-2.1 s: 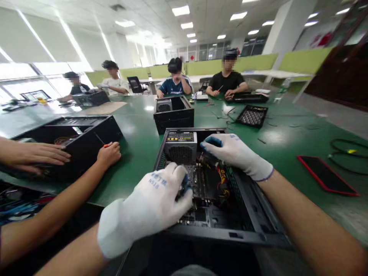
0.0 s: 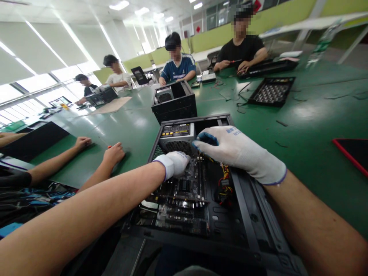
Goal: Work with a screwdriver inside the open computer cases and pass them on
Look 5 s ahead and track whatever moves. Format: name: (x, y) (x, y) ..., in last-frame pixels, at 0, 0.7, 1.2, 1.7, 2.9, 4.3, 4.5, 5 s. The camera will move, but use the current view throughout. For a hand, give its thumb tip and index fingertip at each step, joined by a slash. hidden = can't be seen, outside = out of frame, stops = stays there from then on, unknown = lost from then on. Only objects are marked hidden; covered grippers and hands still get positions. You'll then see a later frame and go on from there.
black computer case with dark motherboard: (198, 192) (198, 192) (194, 186) (144, 171) (80, 152) stops
black computer case with black fan: (174, 103) (174, 103) (174, 103) (174, 103) (169, 111) (188, 186) (189, 189) (194, 194)
black CPU cooler fan with green label: hidden hidden hidden hidden hidden (158, 180) (158, 180) (177, 172)
left hand: (183, 173)/(186, 165) (184, 177)/(188, 161) (191, 169)/(186, 171) (151, 227)/(163, 211) (158, 185)/(160, 187) (164, 224)/(157, 228) (163, 233)/(155, 237) (163, 232)/(153, 238)
right hand: (196, 143)/(201, 145) (196, 143)/(202, 147) (239, 154)/(232, 140) (172, 148)/(168, 139) (168, 116)/(172, 109) (192, 263)/(195, 253) outside/(190, 260) (191, 184)/(193, 176)

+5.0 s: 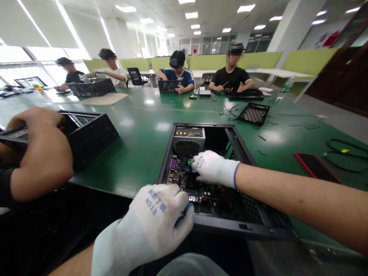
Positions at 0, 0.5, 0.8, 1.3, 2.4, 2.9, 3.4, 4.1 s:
black CPU cooler fan with green label: (190, 163) (209, 154) (212, 154) hidden (215, 155) stops
left hand: (189, 207)/(180, 212) (194, 203)/(183, 204) (199, 174)/(197, 169) (189, 173)/(194, 161) (190, 170)/(192, 165) (189, 176)/(192, 168) (187, 173)/(192, 166) (186, 172)/(192, 165)
right hand: (198, 177)/(199, 170) (213, 168)/(212, 167) (216, 163)/(214, 161) unknown

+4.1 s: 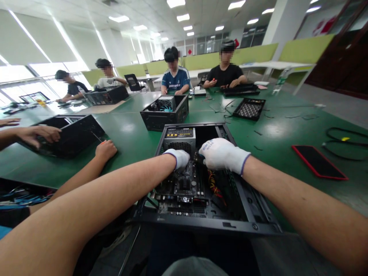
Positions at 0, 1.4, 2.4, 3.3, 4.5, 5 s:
black computer case with black fan: (200, 176) (196, 177) (73, 149) stops
black computer case with green motherboard: (165, 113) (165, 113) (159, 112) (168, 146) (187, 184) (187, 183)
black CPU cooler fan with green label: (202, 156) (181, 168) hidden hidden hidden hidden
CPU cooler with light blue fan: (167, 110) (167, 110) (167, 110) (167, 110) (189, 164) (205, 157)
left hand: (180, 173)/(186, 166) (186, 210)/(180, 208) (155, 181)/(156, 177) (153, 184)/(155, 183) (173, 211)/(167, 218) (172, 210)/(167, 217)
right hand: (207, 161)/(206, 160) (225, 160)/(227, 144) (148, 122)/(155, 113) (172, 156)/(186, 157) (176, 186)/(181, 176) (183, 174)/(193, 175)

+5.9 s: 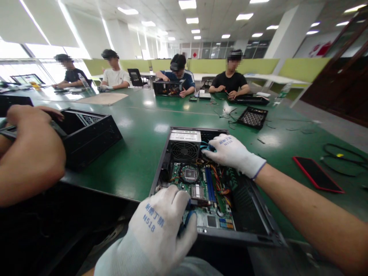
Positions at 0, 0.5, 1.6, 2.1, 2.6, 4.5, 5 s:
black computer case with green motherboard: (206, 186) (208, 189) (208, 189) (208, 189) (208, 189) hidden (64, 139)
large black computer case with red card: (168, 88) (168, 88) (168, 88) (168, 88) (168, 88) (168, 88) (160, 106)
CPU cooler with light blue fan: (209, 149) (207, 150) (205, 150) (205, 149) (204, 149) (51, 118) (51, 118)
left hand: (190, 212)/(189, 207) (197, 177)/(195, 168) (192, 178)/(194, 168) (191, 178)/(191, 170) (191, 176)/(194, 168) (161, 186)/(160, 184) (157, 179)/(158, 177)

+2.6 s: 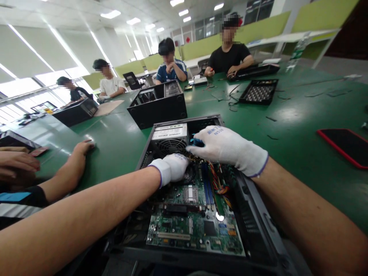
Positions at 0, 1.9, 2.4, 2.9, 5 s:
black computer case with green motherboard: (197, 195) hidden (68, 157) stops
large black computer case with red card: (158, 106) (158, 106) (155, 104) (159, 106) (181, 194)
CPU cooler with light blue fan: (197, 143) (26, 142) (26, 142) (26, 142) hidden
left hand: (185, 175)/(189, 166) (144, 194)/(146, 192) (148, 184)/(149, 182) (147, 182)/(149, 185) (136, 246)/(127, 257)

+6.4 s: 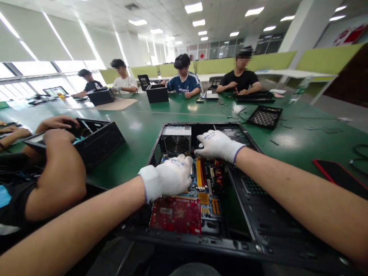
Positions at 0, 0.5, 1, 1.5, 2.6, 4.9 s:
large black computer case with red card: (213, 192) (213, 192) (213, 192) (213, 192) (213, 192) (127, 159)
dark CPU cooler with metal heatsink: (202, 146) (201, 144) (202, 146) (202, 146) (202, 146) (156, 131)
right hand: (196, 151)/(200, 142) (196, 151)/(200, 141) (196, 151)/(201, 143) (196, 151)/(200, 144) (196, 151)/(201, 143) (186, 145)/(184, 144)

